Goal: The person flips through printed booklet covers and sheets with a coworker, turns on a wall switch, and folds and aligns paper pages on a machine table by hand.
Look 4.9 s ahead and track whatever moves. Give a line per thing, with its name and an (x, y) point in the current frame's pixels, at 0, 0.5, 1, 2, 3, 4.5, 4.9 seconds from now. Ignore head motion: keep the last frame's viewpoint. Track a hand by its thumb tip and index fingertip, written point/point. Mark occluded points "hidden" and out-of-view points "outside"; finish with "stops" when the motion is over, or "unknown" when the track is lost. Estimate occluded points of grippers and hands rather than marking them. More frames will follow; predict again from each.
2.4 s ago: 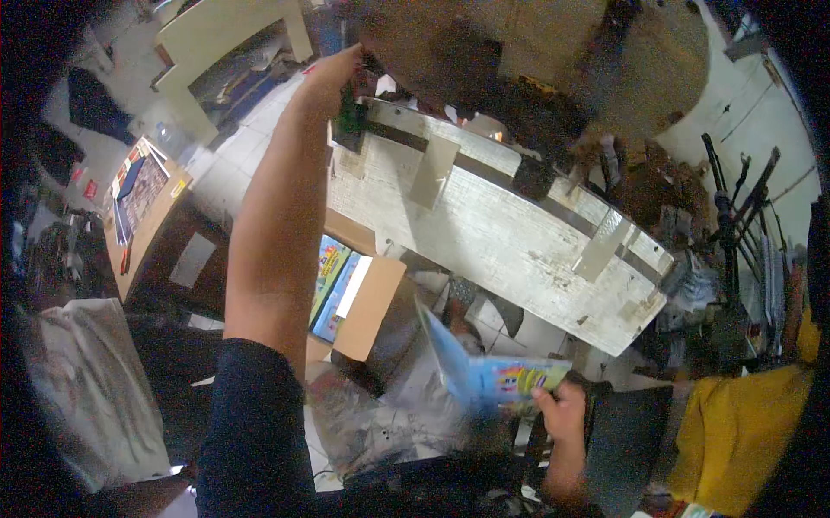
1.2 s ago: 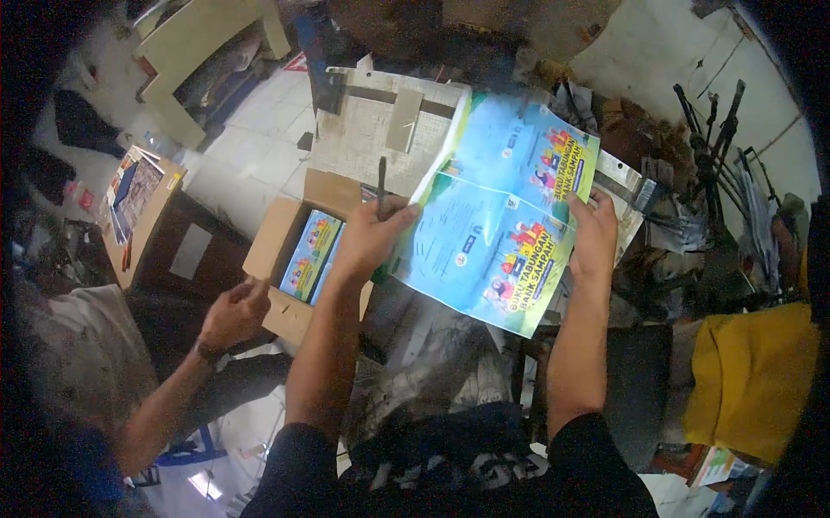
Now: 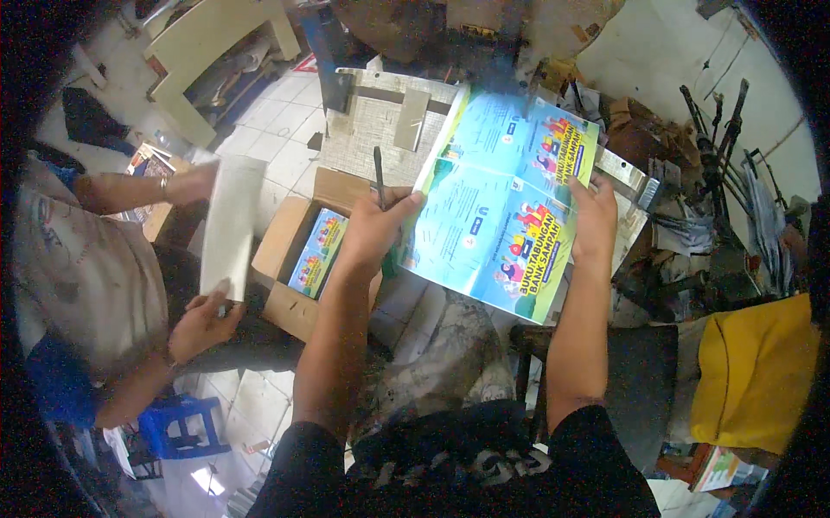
colorful printed booklet cover sheet: (503, 197) (501, 194) (496, 193) (460, 377) (458, 393) (455, 352) (453, 351)
green-handled screwdriver: (383, 207) (378, 208) (377, 210) (361, 440) (368, 462) (378, 373) (374, 372)
left hand: (421, 198)/(423, 200) (415, 199)/(415, 203) (414, 202)/(415, 205) (378, 400)/(374, 392) (381, 419)/(383, 426) (393, 356)/(396, 355) (389, 352)/(391, 352)
right hand: (572, 176)/(581, 170) (565, 169)/(571, 164) (561, 172)/(569, 163) (552, 383)/(553, 381) (539, 429)/(542, 421) (515, 335)/(509, 333) (512, 336)/(507, 335)

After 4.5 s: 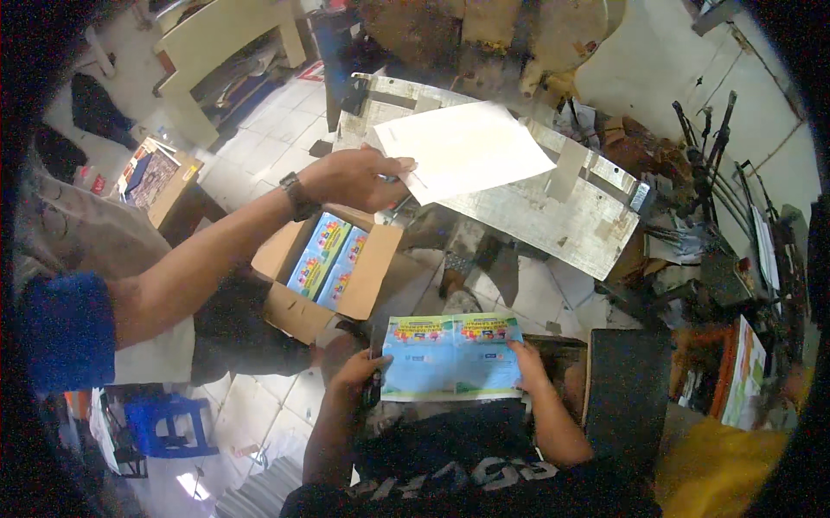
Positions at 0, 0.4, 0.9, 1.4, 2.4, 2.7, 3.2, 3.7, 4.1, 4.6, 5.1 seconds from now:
left hand: (391, 359)/(394, 358) (386, 356)/(388, 356) (387, 358)/(390, 355) (387, 358)/(391, 354) (395, 358)/(390, 355) (392, 365)/(382, 355) (374, 356)/(355, 344) (383, 362)/(377, 351) (397, 359)/(400, 359) (388, 360)/(377, 339) (391, 361)/(392, 354)

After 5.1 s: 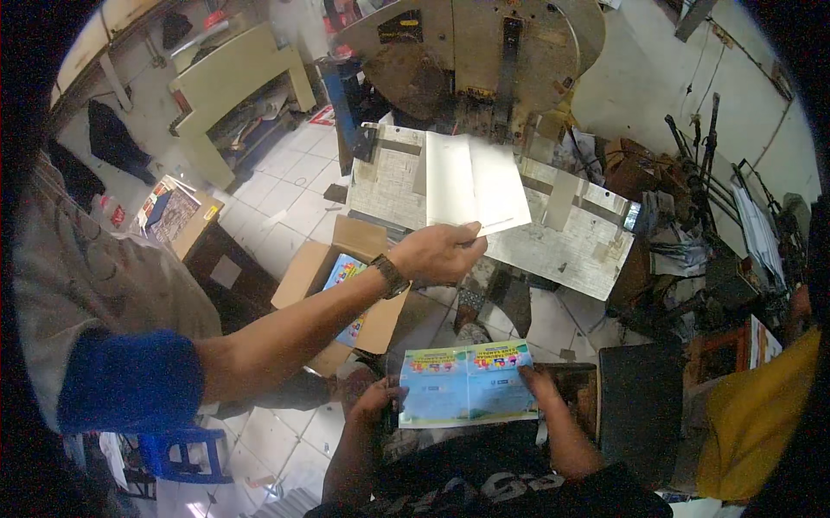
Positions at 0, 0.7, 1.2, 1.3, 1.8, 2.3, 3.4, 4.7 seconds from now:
colorful printed booklet cover sheet: (468, 385) (465, 385) (462, 383) (464, 384) (464, 382) (463, 378) (458, 366) (493, 318)
left hand: (408, 391)/(409, 385) (405, 392)/(405, 387) (402, 391)/(404, 387) (407, 392)/(408, 387) (387, 388)/(379, 378) (386, 382)/(376, 374) (383, 376)/(372, 382) (350, 424)/(338, 420)
right hand: (518, 369)/(525, 365) (517, 368)/(519, 366) (513, 364)/(515, 363) (517, 364)/(516, 363) (522, 366)/(519, 364) (520, 358)/(519, 355) (519, 355)/(517, 347) (502, 316)/(508, 312)

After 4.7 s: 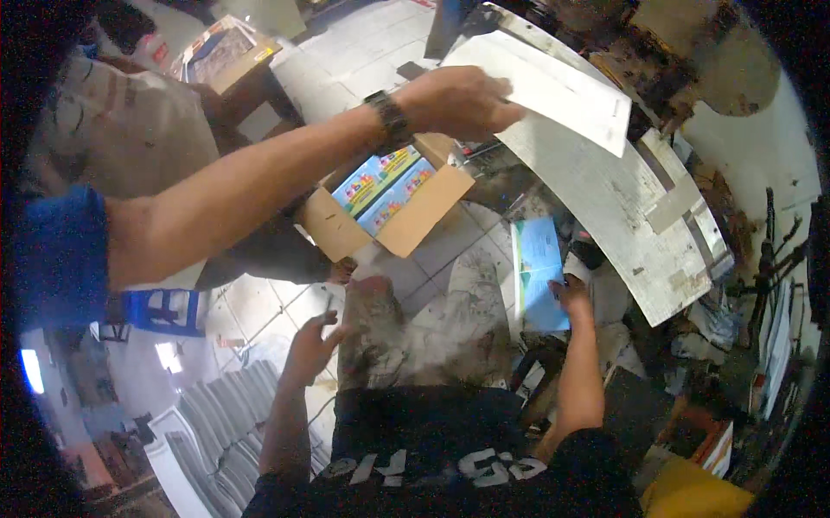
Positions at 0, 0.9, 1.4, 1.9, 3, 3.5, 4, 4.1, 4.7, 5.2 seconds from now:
green-handled screwdriver: hidden hidden hidden hidden hidden hidden hidden hidden (141, 94) (132, 200)
left hand: (345, 328)/(334, 316) (379, 352)/(358, 326) (376, 332)/(363, 311) (371, 327)/(360, 305) (360, 307)/(353, 297) (374, 314)/(367, 298) (367, 311)/(363, 295) (367, 311)/(362, 297) (174, 42)/(145, 73) (136, 150)/(151, 154)
right hand: (550, 278)/(556, 276) (537, 337)/(538, 327) (538, 340)/(543, 339) (521, 341)/(530, 340) (514, 328)/(528, 324) (517, 317)/(534, 312) (514, 318)/(534, 311) (516, 318)/(537, 308) (475, 275)/(502, 251) (483, 274)/(506, 248)

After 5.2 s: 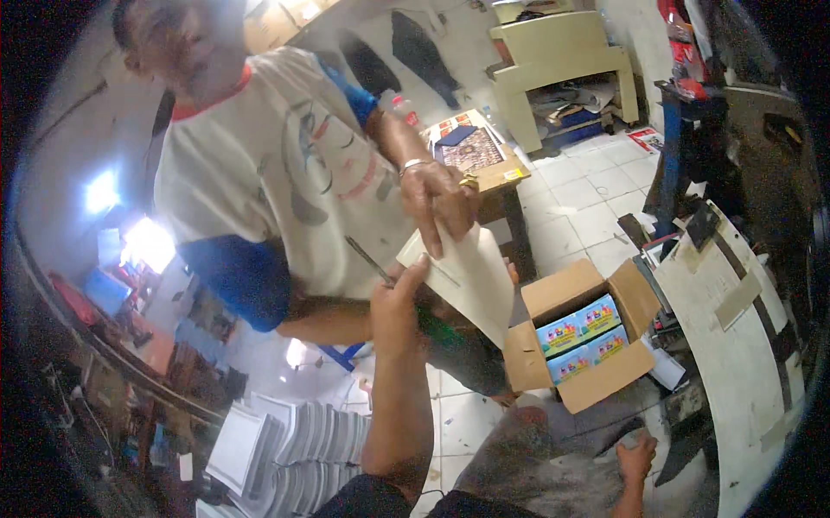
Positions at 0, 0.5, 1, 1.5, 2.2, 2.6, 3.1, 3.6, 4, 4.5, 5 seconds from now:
green-handled screwdriver: (402, 291) (396, 312) (394, 318) (426, 410) (621, 408) (591, 396) (583, 311) (491, 328) (454, 325) (372, 336) (318, 297)
left hand: (422, 257)/(430, 264) (405, 279)/(416, 287) (401, 294)/(411, 299) (432, 390)/(455, 379) (526, 436)/(523, 420) (460, 473)/(460, 472) (387, 448)/(387, 452) (201, 354)/(209, 341) (200, 341)/(214, 322) (211, 339)/(227, 322) (227, 327)/(239, 329)
right hand: (620, 449)/(649, 432) (624, 451)/(652, 432) (623, 449)/(653, 431) (618, 442)/(630, 435) (613, 425)/(612, 426) (586, 406)/(593, 405) (589, 328)/(594, 323) (497, 342)/(502, 344) (461, 332)/(470, 331) (373, 325)/(385, 329) (320, 301)/(328, 305)

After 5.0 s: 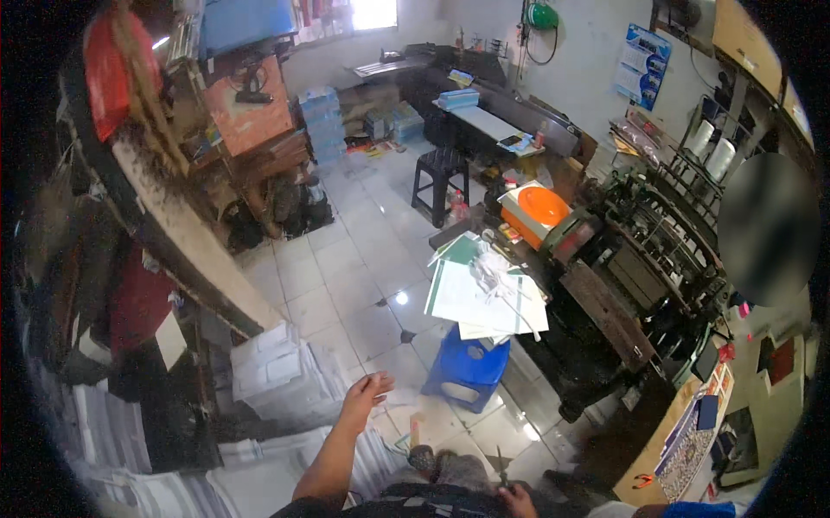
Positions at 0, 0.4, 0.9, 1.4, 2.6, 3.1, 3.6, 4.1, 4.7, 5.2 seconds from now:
green-handled screwdriver: (503, 474) (468, 322) (396, 187) (429, 150) (487, 124) (485, 125) (482, 115) stops
left hand: (369, 374)/(383, 370) (345, 343)/(346, 348) (313, 190)/(325, 201) (313, 125)/(323, 134) (413, 94)/(416, 97) (427, 88)/(430, 90) (407, 107)/(407, 110) (429, 99)/(428, 102) (442, 92)/(441, 95) (446, 91)/(447, 96)
right hand: (500, 490)/(498, 489) (469, 343)/(465, 337) (387, 192)/(388, 195) (423, 156)/(425, 157) (478, 130)/(487, 128) (476, 132)/(487, 134) (497, 90)/(499, 96) (516, 38)/(518, 36) (508, 28)/(512, 23) (441, 103)/(442, 108)

